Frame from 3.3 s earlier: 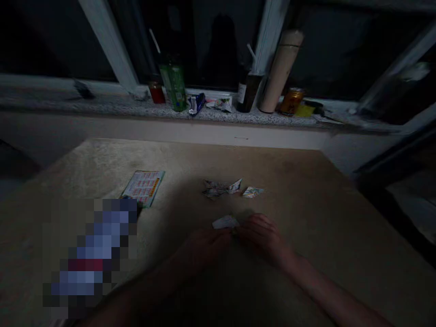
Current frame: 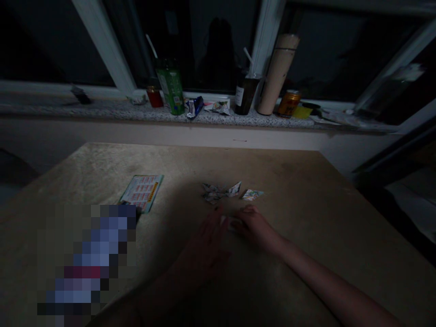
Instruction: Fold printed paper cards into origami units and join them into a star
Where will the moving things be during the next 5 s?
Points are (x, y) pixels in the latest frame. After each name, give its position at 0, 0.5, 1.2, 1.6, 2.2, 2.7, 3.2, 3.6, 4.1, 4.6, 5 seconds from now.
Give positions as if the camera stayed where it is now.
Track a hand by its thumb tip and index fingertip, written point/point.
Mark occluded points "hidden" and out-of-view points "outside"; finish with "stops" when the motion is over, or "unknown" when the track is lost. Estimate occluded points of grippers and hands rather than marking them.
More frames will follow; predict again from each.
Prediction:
left hand: (224, 250)/(230, 219) (237, 281)/(239, 236) (238, 286)/(242, 239) (239, 286)/(242, 238) unknown
right hand: (233, 224)/(233, 226) (234, 221)/(230, 219) (235, 223)/(233, 215) (237, 224)/(233, 218) (242, 222)/(241, 216) (241, 221)/(242, 219) (242, 221)/(242, 219) (249, 256)/(236, 239) (247, 259)/(237, 239) (244, 251)/(236, 239) (243, 248)/(237, 240)

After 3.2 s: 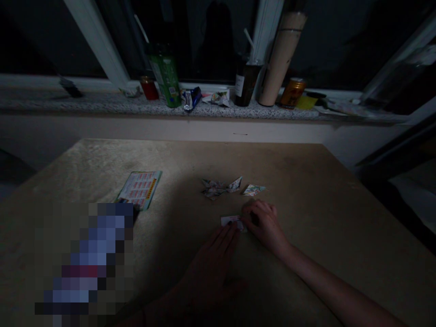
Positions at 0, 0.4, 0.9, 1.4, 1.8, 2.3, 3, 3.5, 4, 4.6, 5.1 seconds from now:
right hand: (242, 217)/(243, 215) (250, 252)/(237, 236) (248, 256)/(238, 235) (245, 247)/(237, 236) (245, 244)/(237, 236) (244, 247)/(234, 234) (239, 254)/(230, 232) (244, 246)/(238, 233) (250, 241)/(243, 234) (246, 231)/(236, 212) (236, 231)/(225, 214)

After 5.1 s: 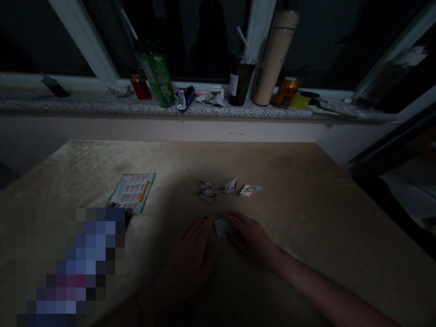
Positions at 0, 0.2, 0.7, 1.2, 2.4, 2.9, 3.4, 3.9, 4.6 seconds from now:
left hand: (217, 246)/(216, 219) (213, 243)/(214, 217) (220, 260)/(230, 232) (219, 269)/(228, 236) (221, 286)/(231, 238) (222, 284)/(231, 238) (219, 282)/(230, 238) stops
right hand: (232, 232)/(221, 215) (231, 235)/(218, 223) (234, 237)/(226, 237) (243, 236)/(236, 234) (227, 223)/(233, 221) stops

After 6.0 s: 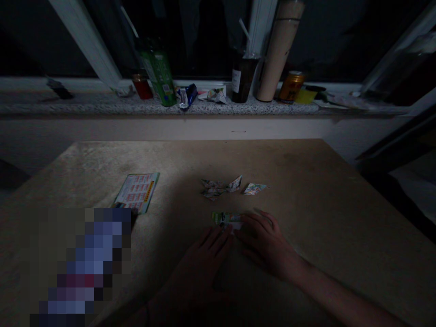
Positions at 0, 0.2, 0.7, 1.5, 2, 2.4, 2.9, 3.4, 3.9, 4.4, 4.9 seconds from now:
small folded printed paper card: (228, 222) (228, 221) (228, 222) (228, 222) (228, 222) (228, 223) (228, 221) (229, 222) (228, 221) (227, 219) (229, 230)
left hand: (236, 304)/(237, 238) (235, 303)/(236, 237) (238, 304)/(236, 238) (237, 303)/(238, 239) (237, 303)/(236, 239) (237, 302)/(235, 237) (236, 301)/(235, 239) (236, 301)/(236, 238) (236, 297)/(237, 238) (229, 276)/(229, 228) (223, 248)/(228, 225)
right hand: (243, 249)/(234, 233) (243, 248)/(234, 236) (242, 244)/(234, 231) (246, 240)/(239, 226) (250, 235)/(244, 223) (247, 236)/(238, 227) (243, 249)/(231, 234) (248, 238)/(240, 228) (246, 239)/(238, 215) (247, 248)/(239, 231) (249, 248)/(235, 232)

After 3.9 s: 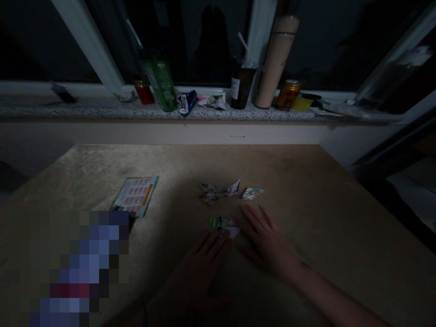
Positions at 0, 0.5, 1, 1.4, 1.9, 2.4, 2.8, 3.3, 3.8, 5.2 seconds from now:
small folded printed paper card: (226, 226) (225, 224) (226, 236) (224, 240) (227, 244) (228, 244) (228, 245) (227, 246) (227, 248) (229, 244)
left hand: (232, 305)/(234, 244) (226, 283)/(226, 233) (220, 253)/(226, 230) (222, 259)/(225, 229) (225, 259)/(230, 237) (225, 256)/(230, 237) (222, 247)/(228, 236) (222, 244)/(228, 235) (221, 241)/(227, 235) (239, 308)/(226, 247)
right hand: (244, 244)/(236, 220) (244, 254)/(237, 236) (247, 254)/(232, 237) (243, 253)/(233, 244) (241, 257)/(232, 247) (242, 257)/(233, 247) (242, 249)/(241, 249) (231, 249)/(235, 240) (229, 243)/(230, 240) (233, 242)/(232, 241)

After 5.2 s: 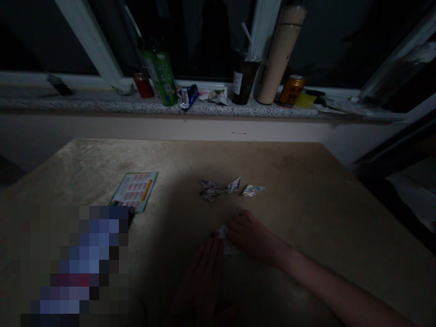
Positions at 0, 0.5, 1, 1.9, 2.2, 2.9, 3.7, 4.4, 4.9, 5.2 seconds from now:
small folded printed paper card: (229, 241) (230, 241) (227, 239) (229, 241) (229, 241) (229, 241) (222, 236) stops
left hand: (238, 303)/(226, 243) (231, 287)/(231, 242) (235, 294)/(235, 246) (232, 293)/(230, 245) (235, 294)/(232, 245) (223, 287)/(229, 245) (225, 303)/(216, 246) (222, 299)/(210, 245) (221, 311)/(209, 248) (224, 304)/(215, 246)
right hand: (233, 238)/(231, 238) (233, 238)/(232, 238) (241, 276)/(229, 249) (244, 259)/(239, 251) (247, 253)/(240, 249) (251, 254)/(243, 255) (233, 272)/(219, 245) (230, 269)/(217, 245) stops

